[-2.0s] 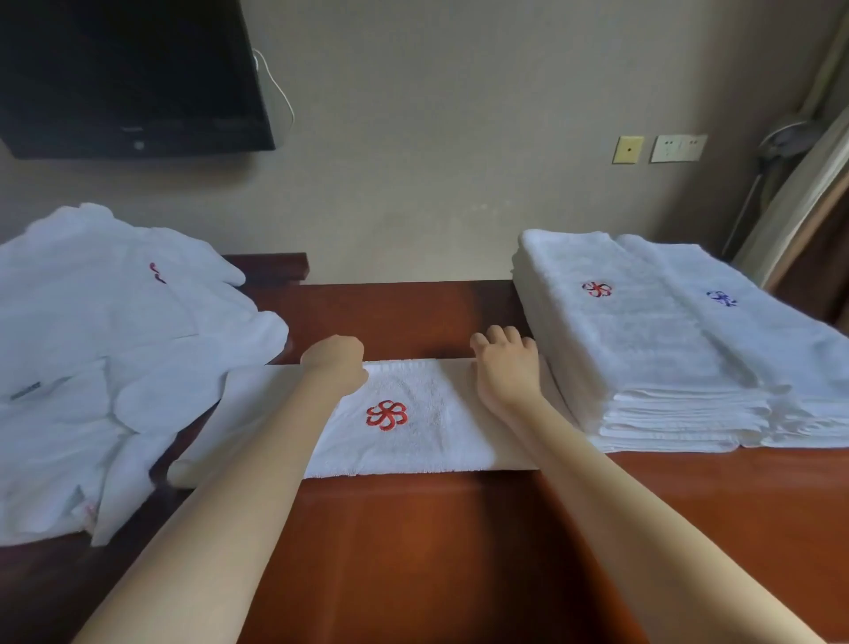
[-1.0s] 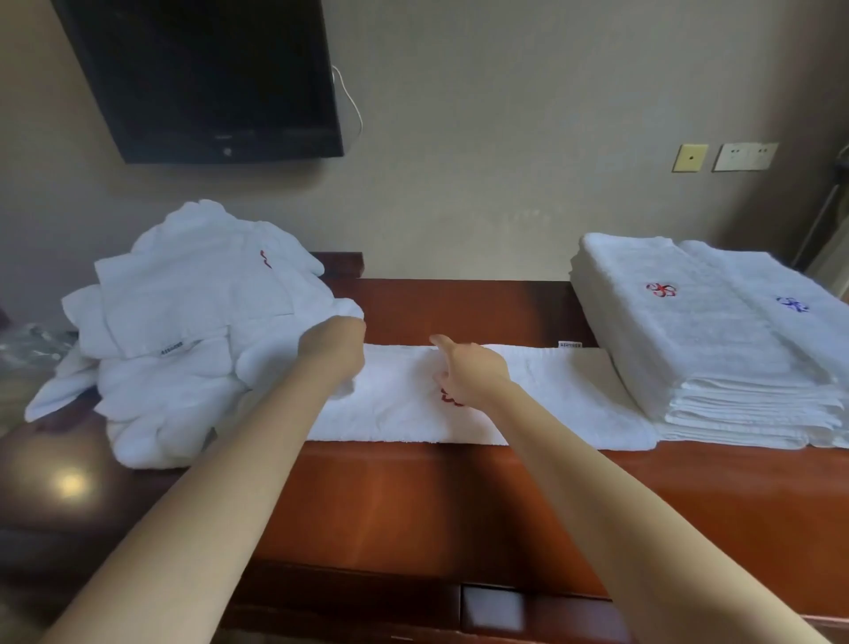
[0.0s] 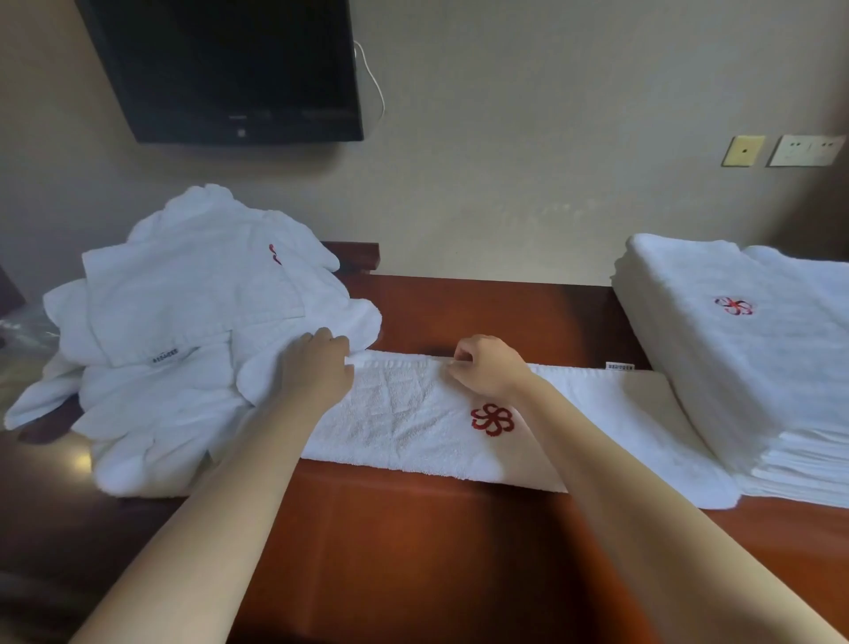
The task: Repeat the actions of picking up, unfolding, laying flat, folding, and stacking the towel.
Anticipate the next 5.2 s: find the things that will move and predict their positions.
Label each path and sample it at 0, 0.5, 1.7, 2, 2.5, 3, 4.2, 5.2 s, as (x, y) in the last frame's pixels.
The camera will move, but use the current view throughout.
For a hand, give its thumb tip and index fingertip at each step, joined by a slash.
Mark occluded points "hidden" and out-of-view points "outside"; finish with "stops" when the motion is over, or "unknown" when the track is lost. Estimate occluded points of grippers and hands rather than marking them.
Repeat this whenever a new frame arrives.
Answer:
left hand: (349, 356)/(343, 350) (344, 336)/(340, 336) (424, 359)/(410, 346) (422, 357)/(415, 340) (461, 389)/(450, 363) (444, 381)/(446, 363) (358, 386)/(365, 389) (456, 412)/(427, 408)
right hand: (454, 361)/(459, 368) (458, 340)/(466, 350) (541, 349)/(568, 356) (547, 349)/(549, 342) (566, 405)/(572, 381) (488, 396)/(481, 372) (462, 407)/(463, 383) (595, 441)/(592, 401)

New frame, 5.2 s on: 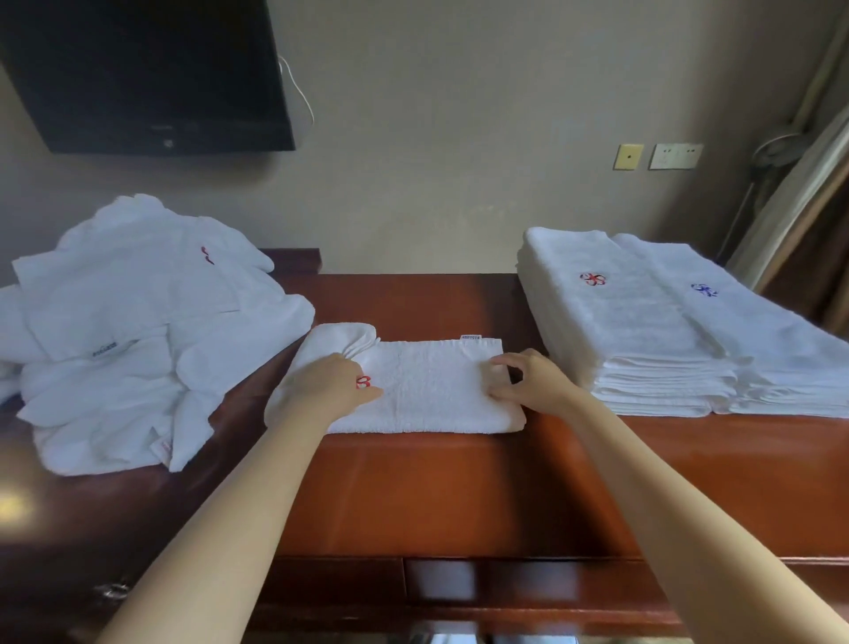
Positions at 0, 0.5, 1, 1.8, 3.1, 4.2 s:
white towel with red flower logo: (405, 386) (397, 389) (413, 391) (631, 277) (727, 273) (773, 298)
left hand: (378, 380)/(356, 381) (357, 376)/(357, 359) (333, 321)/(345, 288) (568, 180)/(584, 173) (777, 337)/(747, 307) (785, 355)/(755, 338)
right hand: (489, 391)/(489, 361) (473, 402)/(460, 364) (503, 327)/(485, 324) (763, 213)/(717, 190) (817, 314)/outside outside

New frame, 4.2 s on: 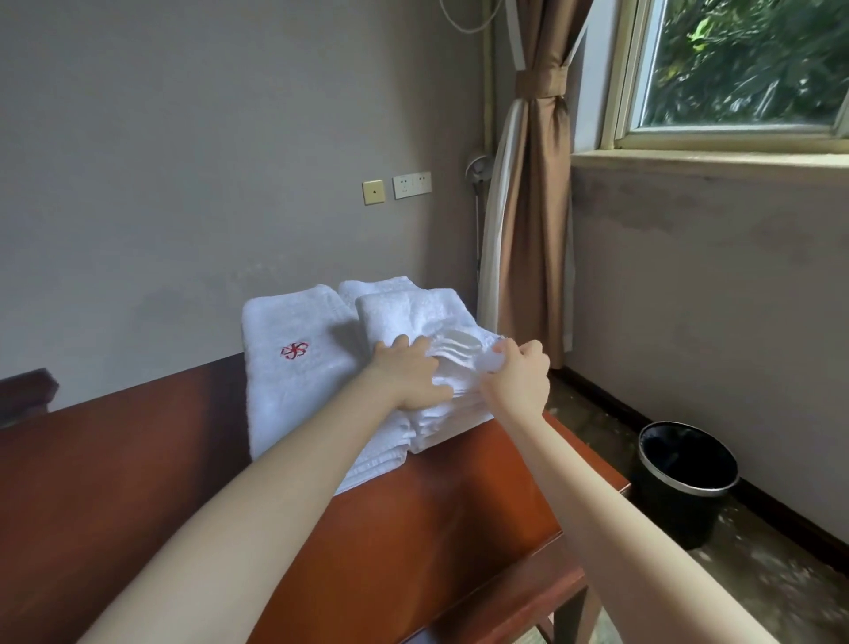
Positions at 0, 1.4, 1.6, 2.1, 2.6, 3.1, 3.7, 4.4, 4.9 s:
white towel with red flower logo: (427, 332) (424, 373) (424, 372) (423, 372) (423, 348) (428, 309) stops
left hand: (443, 384)/(432, 368) (356, 283)/(350, 265) (355, 287)/(347, 278) (359, 278)/(355, 272) (354, 287)/(353, 293) (341, 370)/(340, 386) (5, 529)/(23, 540) outside outside
right hand: (499, 373)/(497, 348) (406, 281)/(414, 278) (405, 280)/(406, 259) (394, 280)/(400, 277) (396, 299)/(399, 283) (408, 376)/(409, 396) (131, 504)/(149, 514) outside outside

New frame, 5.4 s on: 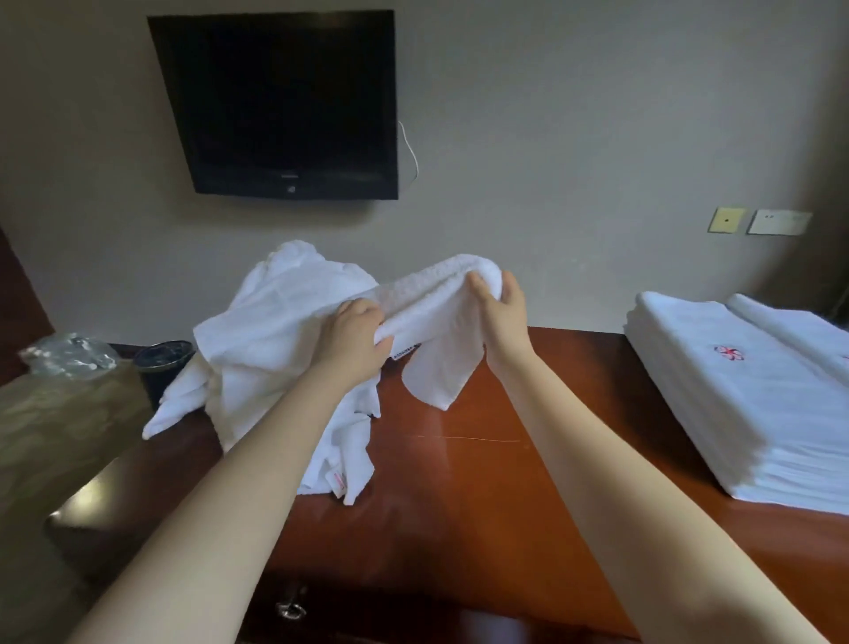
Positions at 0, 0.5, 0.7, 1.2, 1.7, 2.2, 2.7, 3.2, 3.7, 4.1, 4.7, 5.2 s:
white towel with red flower logo: (378, 319) (513, 451) (509, 459) (510, 461) (533, 471) (532, 478) (532, 473) (663, 515) (701, 519) (727, 515) (700, 513) (696, 519)
left hand: (385, 332)/(378, 322) (613, 455)/(586, 457) (624, 458)/(584, 468) (555, 483)/(520, 444) (547, 480)/(525, 456) (537, 470)/(519, 463) (372, 443)/(355, 431) (432, 478)/(391, 435) (467, 425)/(468, 419) (551, 331)/(542, 302) (523, 436)/(484, 386) (514, 423)/(511, 428)
right hand: (471, 276)/(475, 293) (672, 373)/(690, 370) (674, 435)/(675, 426) (624, 520)/(623, 477) (794, 567)/(764, 530) (719, 556)/(679, 492) (434, 521)/(438, 453) (549, 503)/(577, 522) (539, 496)/(550, 449) (608, 387)/(608, 371) (614, 428)/(632, 398) (625, 472)/(643, 474)

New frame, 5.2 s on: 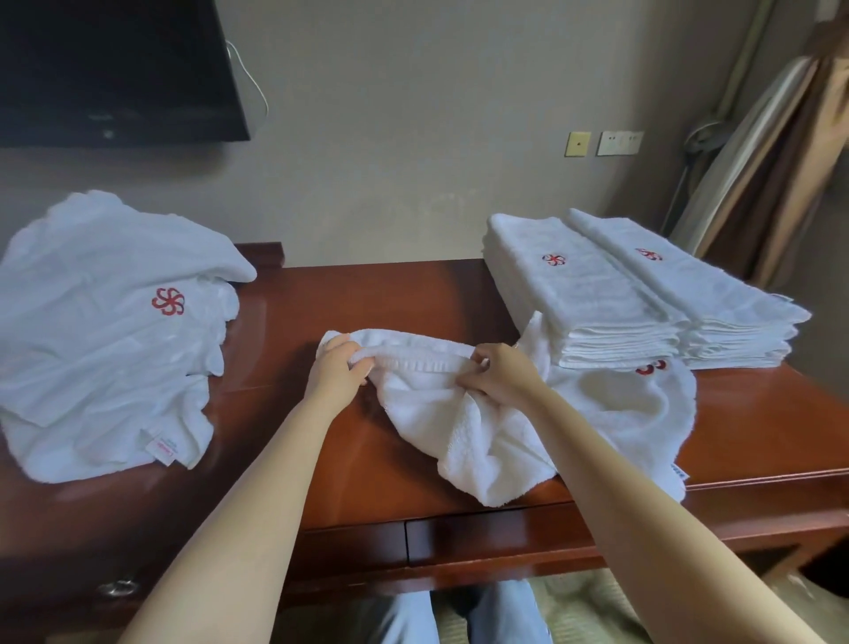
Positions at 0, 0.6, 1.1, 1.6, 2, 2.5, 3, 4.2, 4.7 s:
white towel with red flower logo: (511, 405) (504, 395) (612, 362) (541, 448) (438, 431) (409, 376) (402, 422) (399, 406) (388, 421)
left hand: (362, 355)/(362, 361) (358, 295)/(334, 249) unknown
right hand: (459, 379)/(474, 378) (503, 288)/(524, 280) outside unknown

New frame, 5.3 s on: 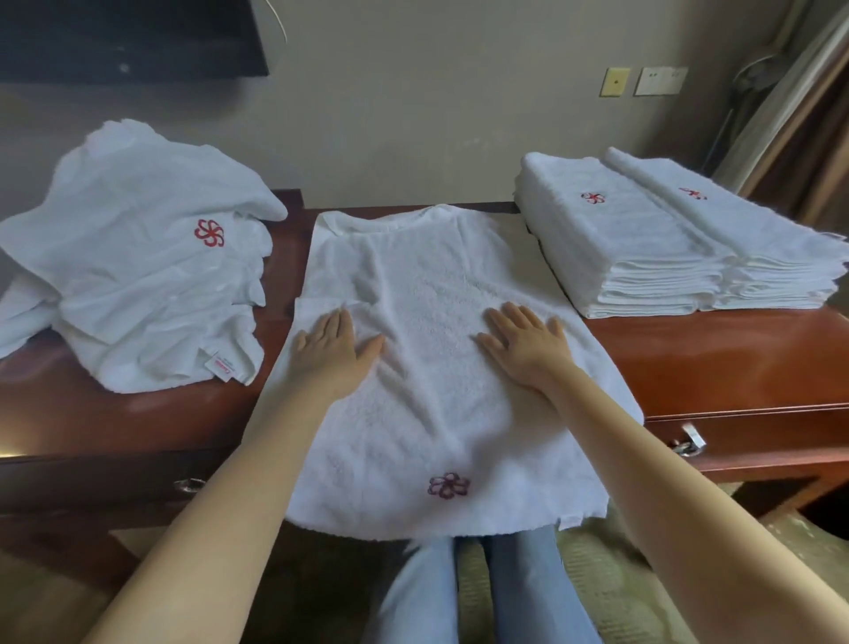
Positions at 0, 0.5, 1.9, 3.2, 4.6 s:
white towel with red flower logo: (435, 359) (435, 355) (418, 336) (420, 376) (435, 374)
left hand: (377, 336)/(340, 308) (407, 346)/(383, 317) (385, 231)/(372, 229) (316, 300)/(330, 296) (415, 318)/(400, 298)
right hand: (479, 333)/(489, 309) (456, 340)/(466, 320) (461, 214)/(462, 207) (494, 284)/(491, 287) (493, 318)/(497, 307)

